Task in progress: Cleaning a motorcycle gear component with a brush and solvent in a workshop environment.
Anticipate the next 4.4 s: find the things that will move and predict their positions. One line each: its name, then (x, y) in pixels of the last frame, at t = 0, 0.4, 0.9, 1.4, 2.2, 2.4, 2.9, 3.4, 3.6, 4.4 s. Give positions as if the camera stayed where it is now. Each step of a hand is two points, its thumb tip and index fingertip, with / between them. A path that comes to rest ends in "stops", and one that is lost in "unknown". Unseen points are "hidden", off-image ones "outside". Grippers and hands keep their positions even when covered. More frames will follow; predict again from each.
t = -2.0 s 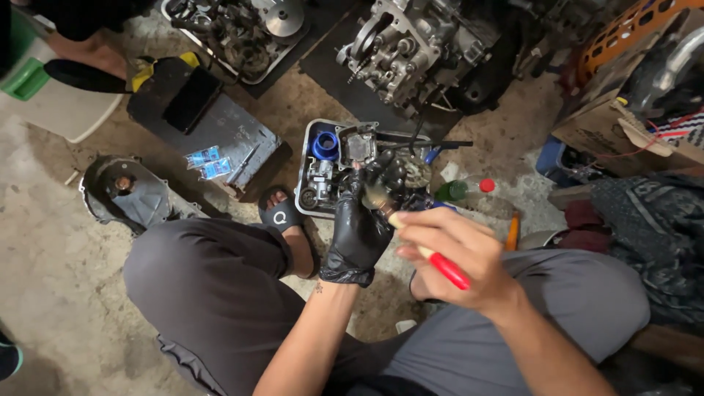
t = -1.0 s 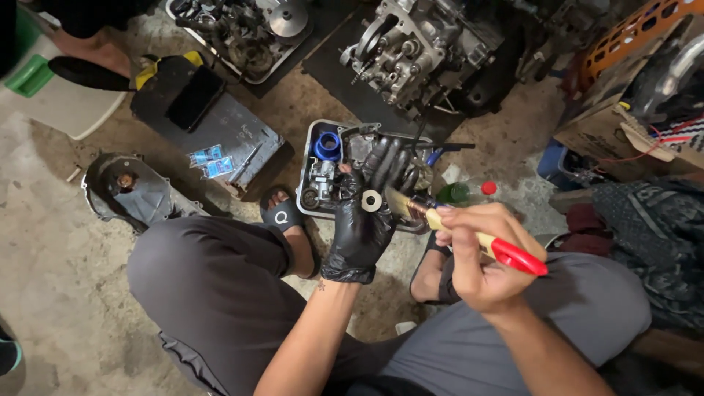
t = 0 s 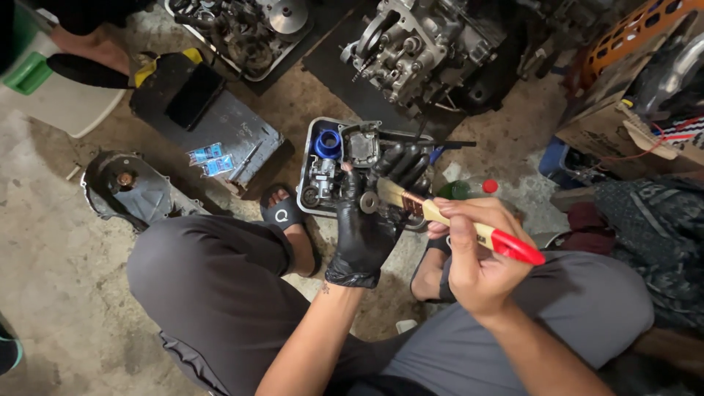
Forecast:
paintbrush with red-tipped wooden handle: (459, 222) (430, 259) (441, 255) (496, 218) (508, 221) (510, 222) (504, 222) (495, 224) (517, 202) (492, 177)
left hand: (350, 163)/(386, 155) (344, 171)/(392, 160) (343, 167)/(392, 162) (375, 195)/(378, 217) (358, 200)/(358, 195) (356, 198)/(355, 194) (366, 197)/(365, 194) (369, 196)/(365, 189) (388, 201)/(386, 194) (431, 113)/(443, 93)
right hand: (448, 211)/(438, 214) (408, 265)/(409, 253) (417, 258)/(410, 253) (495, 208)/(482, 209) (491, 214)/(485, 209) (493, 213)/(487, 209) (490, 212)/(482, 210) (483, 214)/(476, 210) (513, 190)/(497, 187) (476, 168)/(471, 170)

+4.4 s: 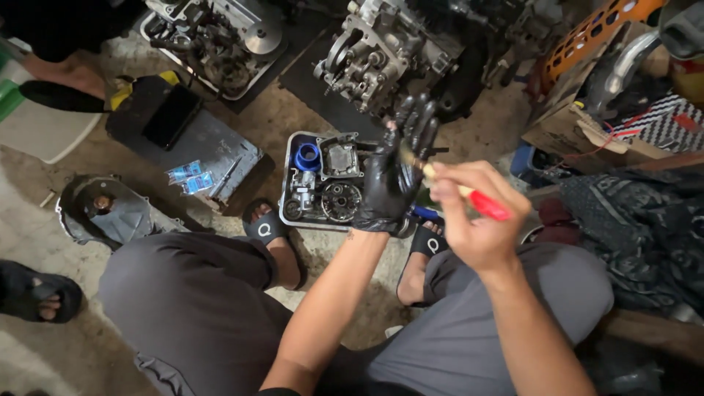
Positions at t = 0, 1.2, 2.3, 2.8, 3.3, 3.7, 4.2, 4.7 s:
paintbrush with red-tipped wooden handle: (454, 185) (486, 207) (453, 209) (460, 203) (458, 205) (450, 213) (491, 195) (450, 215)
left hand: (400, 127)/(410, 108) (367, 109)/(408, 95) (410, 160)/(378, 105) (383, 135)/(386, 102) (357, 117)/(378, 102) (359, 122)/(375, 105) (364, 114)/(381, 95) (375, 122)/(414, 94)
right hand: (440, 177)/(436, 180) (482, 201)/(463, 202) (435, 203)/(430, 202) (445, 203)/(436, 202) (442, 205)/(432, 203) (439, 206)/(429, 206) (496, 190)/(474, 190) (447, 214)/(435, 207)

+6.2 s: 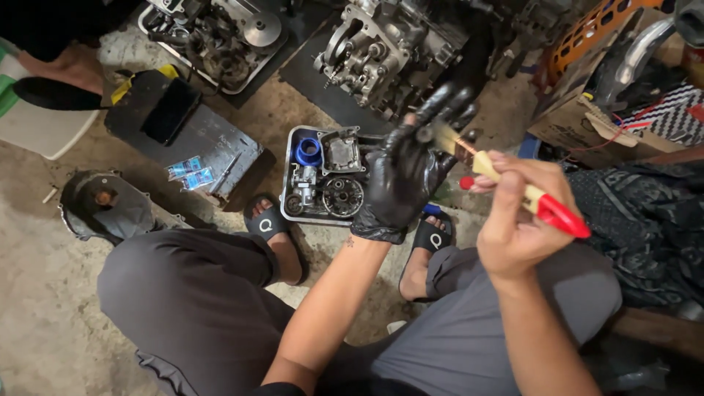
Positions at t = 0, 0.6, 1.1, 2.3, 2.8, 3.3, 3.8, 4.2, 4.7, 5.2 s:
paintbrush with red-tipped wooden handle: (509, 181) (517, 195) (515, 190) (522, 203) (516, 208) (516, 207) (510, 207) (503, 204) stops
left hand: (402, 135)/(422, 106) (420, 127)/(435, 102) (421, 126)/(445, 96) (346, 196)/(346, 198) (344, 197)/(344, 195) (347, 206)/(348, 203) (350, 204)/(353, 198) (351, 202)/(351, 199) (355, 205)/(356, 203) (356, 204)/(359, 194)
right hand: (509, 171)/(506, 164) (518, 182)/(508, 177) (522, 183)/(511, 182) (529, 181)/(509, 193) (521, 189)/(503, 200) (520, 187)/(501, 200) (512, 188)/(495, 200) (505, 186)/(489, 198) (503, 185)/(486, 197) (504, 186)/(483, 197)

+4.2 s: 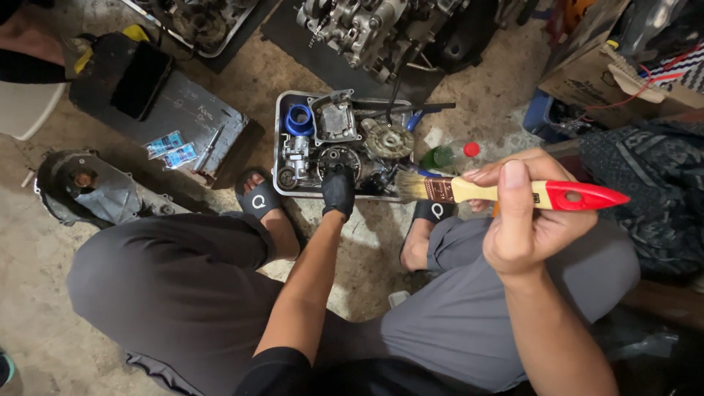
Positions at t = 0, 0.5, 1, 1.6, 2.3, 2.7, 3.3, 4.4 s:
paintbrush with red-tipped wooden handle: (510, 191) (507, 193) (505, 193) (565, 143) (568, 182) (576, 174) (533, 185) (541, 198)
left hand: (347, 177)/(347, 174) (351, 180)/(352, 178) (351, 180)/(354, 169) (434, 134)/(433, 104) (422, 117)/(424, 101) (422, 117)/(426, 104) (417, 115)/(419, 97) (433, 120)/(431, 98)
right hand: (513, 170)/(494, 184) (511, 170)/(490, 183) (512, 170)/(487, 182) (603, 125)/(576, 128) (587, 157)/(557, 171) (603, 172)/(576, 171) (558, 173)/(536, 180) (559, 187)/(540, 180)

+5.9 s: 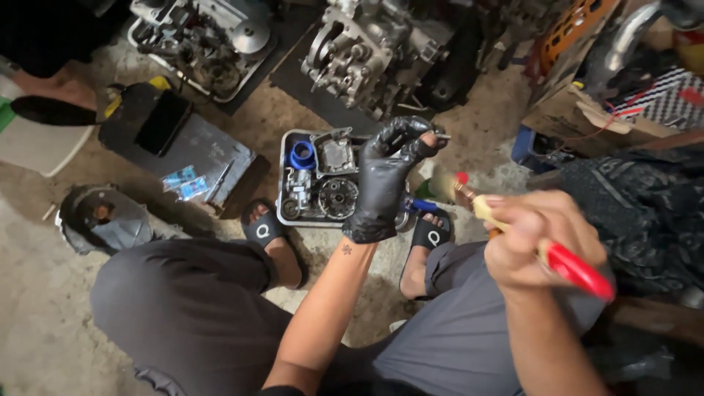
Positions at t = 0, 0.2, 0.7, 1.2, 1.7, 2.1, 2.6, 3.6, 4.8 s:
paintbrush with red-tipped wooden handle: (519, 235) (515, 232) (525, 235) (541, 240) (548, 241) (544, 228) (524, 210) (541, 207) (539, 203)
small metal bolt: (441, 136) (441, 138) (443, 141) (440, 150) (439, 151) (446, 150) (445, 135) (447, 135) hidden
left hand: (431, 142)/(431, 132) (430, 143)/(431, 134) (433, 146)/(437, 130) (435, 149)/(441, 133) (435, 149)/(443, 134) (440, 149)/(444, 134) (438, 141)/(436, 131) (434, 146)/(443, 134) (344, 215)/(344, 215)
right hand: (530, 199)/(510, 208) (529, 203)/(507, 218) (548, 207)/(520, 216) (571, 208)/(530, 216) (573, 209)/(532, 217) (566, 200)/(534, 214) (536, 206)/(519, 194) (563, 199)/(547, 191) (554, 170)/(520, 188)

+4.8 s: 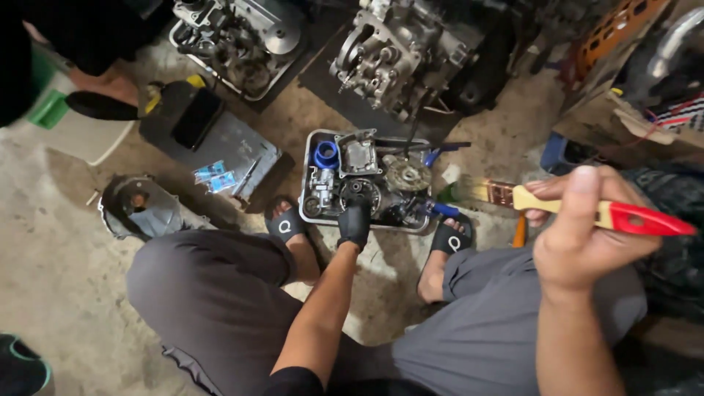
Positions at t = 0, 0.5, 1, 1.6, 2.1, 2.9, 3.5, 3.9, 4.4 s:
paintbrush with red-tipped wooden handle: (572, 208) (569, 209) (553, 235) (557, 303) (550, 249) (542, 215) (529, 203) (531, 145) (581, 107)
small dark metal fastener: hidden hidden hidden hidden hidden hidden hidden (423, 174) (397, 90)
left hand: (366, 211)/(366, 212) (331, 179)/(326, 180) (212, 113)/(200, 94) (211, 98)/(201, 98) (231, 91)/(220, 88) (371, 199)/(368, 196) (379, 199)/(373, 198) (426, 182)/(428, 171) (386, 102)/(392, 82)
right hand: (590, 175)/(551, 192) (579, 176)/(543, 194) (591, 210)/(552, 225) (580, 338)/(577, 310) (564, 251)/(565, 252) (550, 190)/(523, 208) (527, 175)/(504, 191) (505, 140)/(514, 130) (555, 100)/(569, 82)

